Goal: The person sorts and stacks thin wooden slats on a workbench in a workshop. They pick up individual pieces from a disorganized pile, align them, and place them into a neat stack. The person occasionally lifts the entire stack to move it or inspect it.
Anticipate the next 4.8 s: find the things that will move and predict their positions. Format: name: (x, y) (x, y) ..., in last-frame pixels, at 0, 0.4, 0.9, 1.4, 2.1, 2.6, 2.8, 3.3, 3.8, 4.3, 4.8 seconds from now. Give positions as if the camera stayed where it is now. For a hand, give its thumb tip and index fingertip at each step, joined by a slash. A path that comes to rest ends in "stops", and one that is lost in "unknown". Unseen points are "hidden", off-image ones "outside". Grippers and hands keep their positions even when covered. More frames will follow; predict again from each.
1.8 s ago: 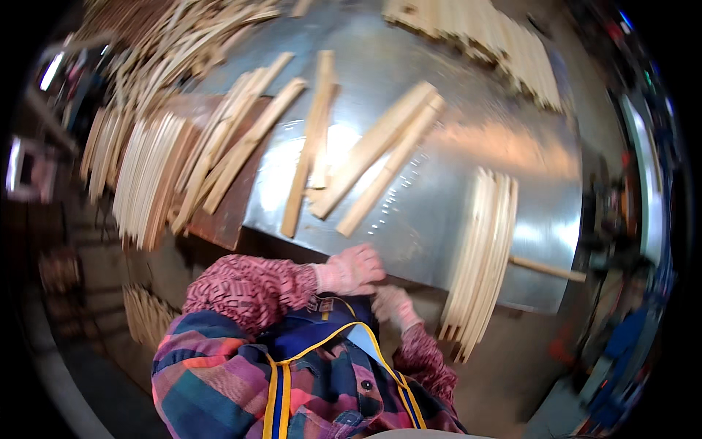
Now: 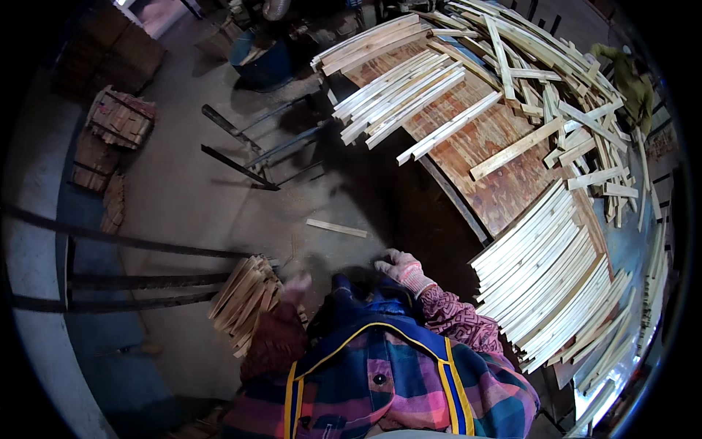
stack of pale and tan slats: (397, 97) (397, 97) (426, 87) (412, 82) (407, 88) stops
small bunch of pale slats: (450, 128) (450, 128) (450, 128) (450, 128) (480, 111) (467, 92) (467, 97) (468, 88) stops
tan wooden slat: (466, 64) (466, 64) (466, 64) (466, 64) (466, 64) (466, 64) (466, 64) (493, 117) (482, 114) (485, 127) (435, 86)
pale wooden slat: (518, 148) (518, 148) (518, 148) (518, 148) (518, 148) (518, 148) (518, 148) (543, 146) (514, 131) (508, 120) (508, 120)
left hand: (304, 284)/(307, 275) (359, 139)/(346, 130) (401, 104)/(391, 93) (384, 92)/(375, 79) (448, 150)/(447, 134) (451, 137)/(439, 112) (440, 142)/(435, 118) (493, 123)/(493, 132) (477, 122)/(472, 127) (480, 155)/(475, 158) (418, 98)/(416, 91)
right hand: (379, 267)/(386, 256) (427, 140)/(439, 136) (419, 124)/(439, 127) (410, 106)/(421, 114) (522, 95)/(528, 96) (482, 116)/(482, 114) (516, 100)/(524, 90) (532, 158)/(541, 165) (506, 142)/(508, 148) (484, 126)/(485, 134) (509, 135)/(525, 139)

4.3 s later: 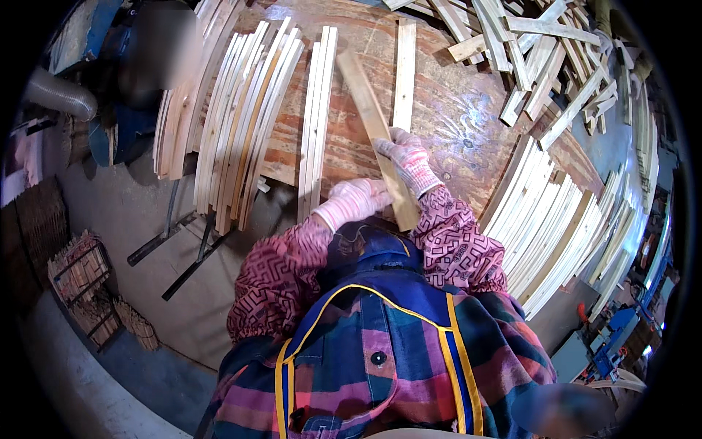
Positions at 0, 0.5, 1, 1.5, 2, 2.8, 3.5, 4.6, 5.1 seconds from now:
tan wooden slat: (376, 137) (274, 107) (279, 113) hidden hidden hidden hidden hidden hidden
pale wooden slat: (404, 99) (404, 99) (346, 105) (426, 8) (426, 8) hidden hidden hidden hidden
pale wooden slat: outside outside outside (454, 4) (468, 46) (345, 96) hidden hidden hidden
pale wooden slat: hidden hidden hidden (492, 38) (495, 39) (412, 111) (352, 95) hidden hidden
pale curved slat: hidden hidden hidden hidden outside outside (423, 68) (285, 109) (285, 120)
brown wooden slat: hidden hidden hidden outside outside outside outside (409, 92) (383, 102)
left hand: (388, 198)/(383, 194) (265, 152)/(257, 142) (343, 149)/(312, 115) (370, 109)/(356, 73) (407, 145)/(415, 144) (409, 150)/(401, 129) (358, 151)/(342, 118) (272, 166)/(255, 136) (386, 142)/(388, 135)
right hand: (374, 141)/(378, 135) (414, 118)/(437, 101) (347, 144)/(349, 123) (399, 42)/(402, 53) (504, 12)/(510, 3) (415, 172)/(421, 173) (421, 123)/(422, 108) (427, 157)/(410, 150) (450, 81)/(469, 65)

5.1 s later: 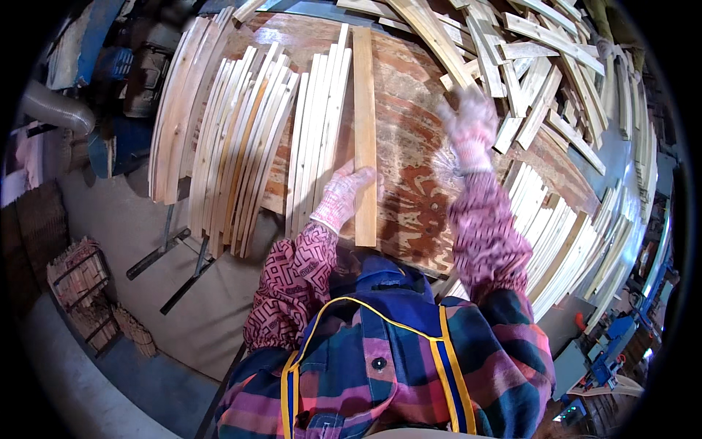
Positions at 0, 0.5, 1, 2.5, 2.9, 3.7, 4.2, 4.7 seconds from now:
brown wooden slat: (364, 137) (223, 137) (224, 149) stops
yellowish wooden slat: (433, 44) (396, 126) (356, 121) (336, 149) (336, 149) hidden hidden hidden
pale wooden slat: hidden (433, 35) (433, 35) (266, 163) (281, 135) hidden hidden hidden
pale wooden slat: hidden hidden hidden (409, 28) (417, 132) (353, 152) hidden hidden
pale wooden slat: hidden hidden hidden hidden hidden outside (367, 23) (388, 74)
whitish wooden slat: hidden hidden hidden hidden hidden hidden outside (404, 15)
pinkish curved slat: hidden hidden hidden hidden hidden outside outside (417, 3)
left hand: (370, 173)/(373, 165) (226, 189)/(213, 186) (358, 193)/(346, 163) (267, 219)/(251, 208) (279, 169)/(263, 145) (322, 179)/(297, 154) (387, 82)/(399, 87) (410, 146)/(399, 123)
right hand: (438, 106)/(458, 87) (414, 188)/(394, 191) (406, 162)/(403, 163) (429, 90)/(443, 64) (434, 190)/(410, 191) (351, 21)/(364, 7) (410, 90)/(406, 87) (413, 48)/(439, 31)

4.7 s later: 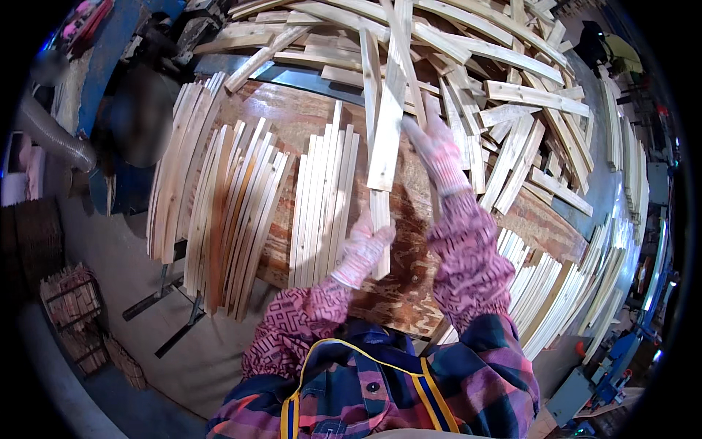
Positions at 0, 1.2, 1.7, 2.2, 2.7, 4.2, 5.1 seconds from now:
pale wooden slat: hidden (306, 38) (312, 126) (325, 166) (346, 166) hidden hidden
pale curved slat: hidden (430, 27) (413, 14) (393, 51) (427, 78) hidden hidden
pale wooden slat: hidden hidden hidden hidden hidden (327, 166) (312, 220)
long curved slat: hidden hidden hidden hidden hidden (400, 114) (397, 233)
left hand: (393, 227)/(383, 203) (352, 268)/(331, 236) (326, 155)/(338, 159) (345, 202)/(353, 197) (370, 200)/(379, 195) (299, 264)/(281, 228) (321, 273)/(297, 251)
right hand: (400, 128)/(428, 103) (285, 103)/(311, 70) (448, 45)/(449, 30) (457, 131)/(464, 99) (507, 150)/(495, 117) (424, 218)/(417, 191) (367, 50)/(367, 20)

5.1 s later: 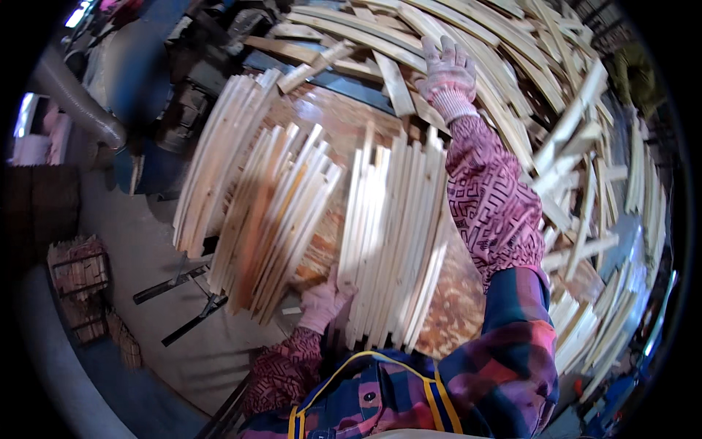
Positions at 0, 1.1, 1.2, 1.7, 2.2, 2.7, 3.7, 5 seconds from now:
pair of pale slats: hidden (362, 165) (376, 177) (347, 240) (352, 233) (344, 221) (353, 237) hidden
pale curved slat: hidden (398, 150) (393, 169) (420, 234) (430, 269) (448, 261) (450, 247) hidden
knotty wooden slat: hidden (483, 134) (483, 134) (483, 134) (483, 134) (486, 128) (493, 117) hidden
whitish wooden slat: (570, 115) (570, 115) (570, 115) (570, 115) (570, 115) (570, 115) (570, 115) (502, 222)
left hand: (356, 290)/(332, 265) (380, 234)/(354, 206) (387, 238)/(372, 218) (344, 299)/(327, 276) (364, 286)/(345, 257) (345, 268)/(335, 241) (210, 200)/(200, 177) (438, 277)/(435, 249)
right hand: (427, 75)/(430, 45) (399, 230)/(404, 212) (381, 263)/(392, 239) (408, 317)/(426, 297) (438, 305)/(399, 306) (441, 300)/(446, 290) (479, 167)/(500, 157) (483, 253)/(492, 227)

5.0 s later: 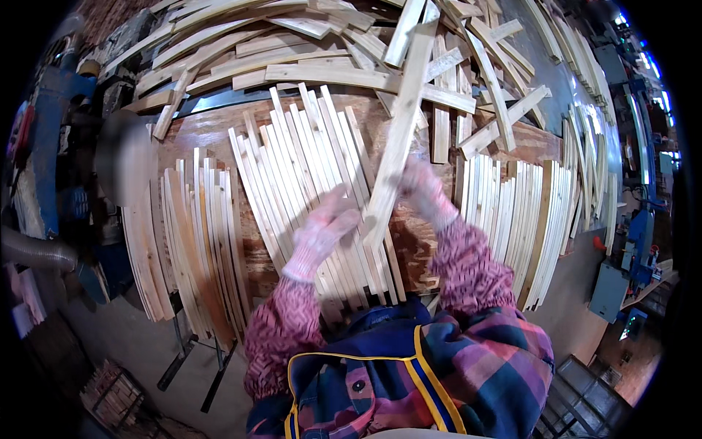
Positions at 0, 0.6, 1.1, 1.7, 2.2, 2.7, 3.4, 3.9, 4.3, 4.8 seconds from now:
whitish wooden slat: (400, 132) (229, 213) (246, 217) (248, 203) hidden hidden hidden hidden hidden hidden
pale wooden slat: (367, 81) (357, 112) (386, 190) (376, 183) (376, 183) hidden hidden hidden hidden hidden
tan curved slat: hidden hidden hidden (425, 32) (335, 126) (341, 148) (125, 229) (124, 209) (123, 204) (132, 250)
pale wooden slat: hidden hidden hidden (379, 73) (379, 73) (392, 67) (410, 168) (389, 98) (389, 98) hidden
long pale slat: hidden hidden hidden hidden hidden hidden (350, 63) (325, 57) (384, 136) (399, 159)
left hand: (355, 217)/(344, 193) (272, 283)/(257, 268) (273, 266)/(264, 251) (270, 219)/(248, 206) (355, 189)/(345, 184) (320, 132)/(331, 118) (145, 242)/(129, 238) (145, 230)/(124, 220) (143, 232)/(118, 218) (251, 256)/(234, 232)
right hand: (394, 171)/(394, 142) (419, 151)/(415, 129) (406, 238)/(401, 229) (441, 85)/(450, 63) (386, 106)/(410, 79) (400, 102)/(415, 71) (414, 247)/(439, 215) (373, 126)/(394, 92) (416, 176)/(410, 171) (416, 202)/(432, 186)

